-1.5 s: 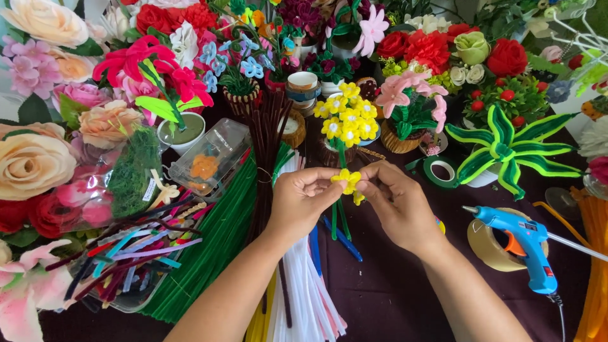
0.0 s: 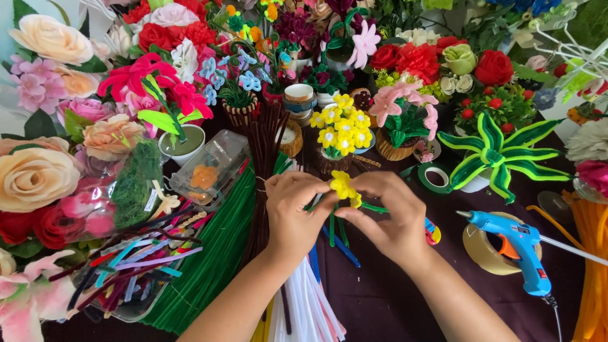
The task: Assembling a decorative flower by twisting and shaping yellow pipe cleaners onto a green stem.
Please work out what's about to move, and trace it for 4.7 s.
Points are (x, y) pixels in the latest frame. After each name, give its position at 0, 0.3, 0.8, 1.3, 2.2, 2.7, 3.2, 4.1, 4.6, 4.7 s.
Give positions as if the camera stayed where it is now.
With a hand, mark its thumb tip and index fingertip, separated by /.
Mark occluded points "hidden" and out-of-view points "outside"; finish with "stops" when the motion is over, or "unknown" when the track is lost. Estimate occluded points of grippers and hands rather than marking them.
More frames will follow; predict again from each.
yellow pipe cleaner flower with green stem: (342, 185) (343, 186) (346, 188) (346, 190) (346, 185) (344, 181) (330, 179) (296, 157) (308, 184) (304, 185)
single white pipe cleaner: hidden hidden hidden hidden hidden hidden hidden (317, 197) (346, 183) (344, 172)
left hand: (341, 186)/(331, 186) (339, 189)/(335, 193) (334, 189)/(335, 194) (328, 191)/(337, 199) (343, 189)/(340, 191) (343, 192)/(340, 187) (335, 186)/(333, 174) (316, 166)/(304, 159) (349, 194)/(343, 187) (340, 187)/(333, 179)
right hand: (336, 211)/(351, 182) (343, 198)/(349, 195) (341, 196)/(352, 185) (345, 195)/(355, 191) (351, 196)/(355, 187) (363, 183)/(358, 186) (339, 198)/(333, 208) (352, 178)/(342, 176) (367, 173)/(359, 171) (376, 165)/(370, 160)

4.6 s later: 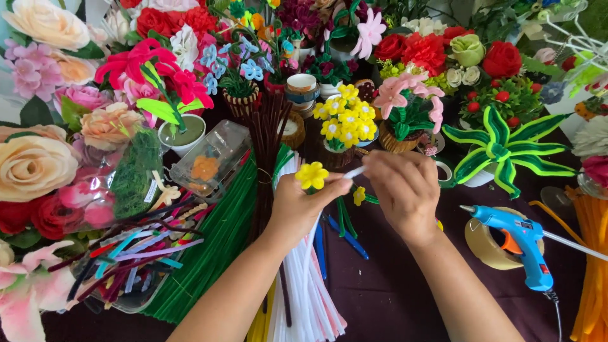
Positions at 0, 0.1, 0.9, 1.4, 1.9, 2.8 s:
yellow pipe cleaner flower with green stem: (312, 176) (307, 177) (321, 188) stops
left hand: (353, 186)/(346, 179) (344, 179)/(337, 171) (349, 186)/(347, 178) (343, 180)/(340, 176) (349, 183)/(345, 184) (343, 184)/(341, 184)
right hand: (371, 165)/(364, 163) (381, 158)/(375, 152) (382, 157)/(378, 163) (378, 154)/(382, 158) (375, 160)/(375, 166) (366, 162)/(368, 162)

